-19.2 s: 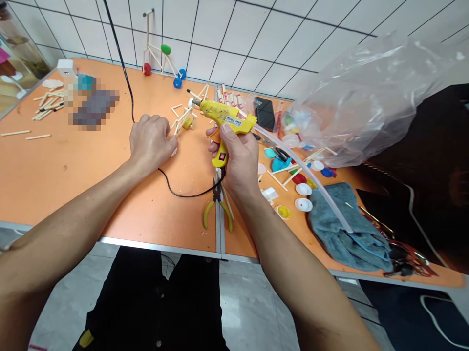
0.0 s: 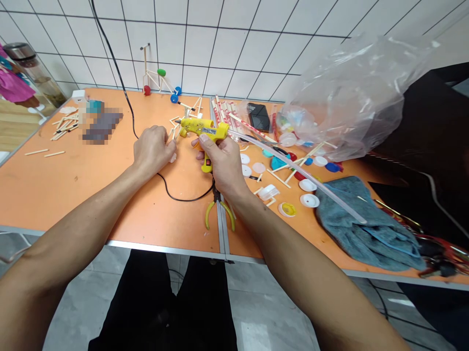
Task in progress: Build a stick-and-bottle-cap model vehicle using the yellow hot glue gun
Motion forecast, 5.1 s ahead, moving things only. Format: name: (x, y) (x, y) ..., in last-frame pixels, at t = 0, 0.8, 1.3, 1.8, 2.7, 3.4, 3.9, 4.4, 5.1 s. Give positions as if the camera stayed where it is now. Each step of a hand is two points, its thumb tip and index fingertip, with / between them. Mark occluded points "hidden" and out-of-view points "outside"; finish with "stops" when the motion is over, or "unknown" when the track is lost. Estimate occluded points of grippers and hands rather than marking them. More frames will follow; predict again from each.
yellow hot glue gun: (203, 130) (204, 129) (207, 127) (211, 123) (206, 129) (211, 124) stops
stick tricycle with yellow and white cap wheels: (177, 130) (176, 128) (173, 119) (170, 106) (163, 99) (171, 111) stops
left hand: (170, 143)/(166, 146) (167, 140)/(165, 145) (166, 133)/(162, 138) (167, 122)/(162, 129) (164, 105)/(162, 121) (164, 123)/(168, 133) stops
right hand: (196, 125)/(194, 141) (195, 126)/(195, 141) (199, 122)/(196, 139) (204, 118)/(200, 135) (194, 129)/(194, 141) (205, 120)/(197, 143) stops

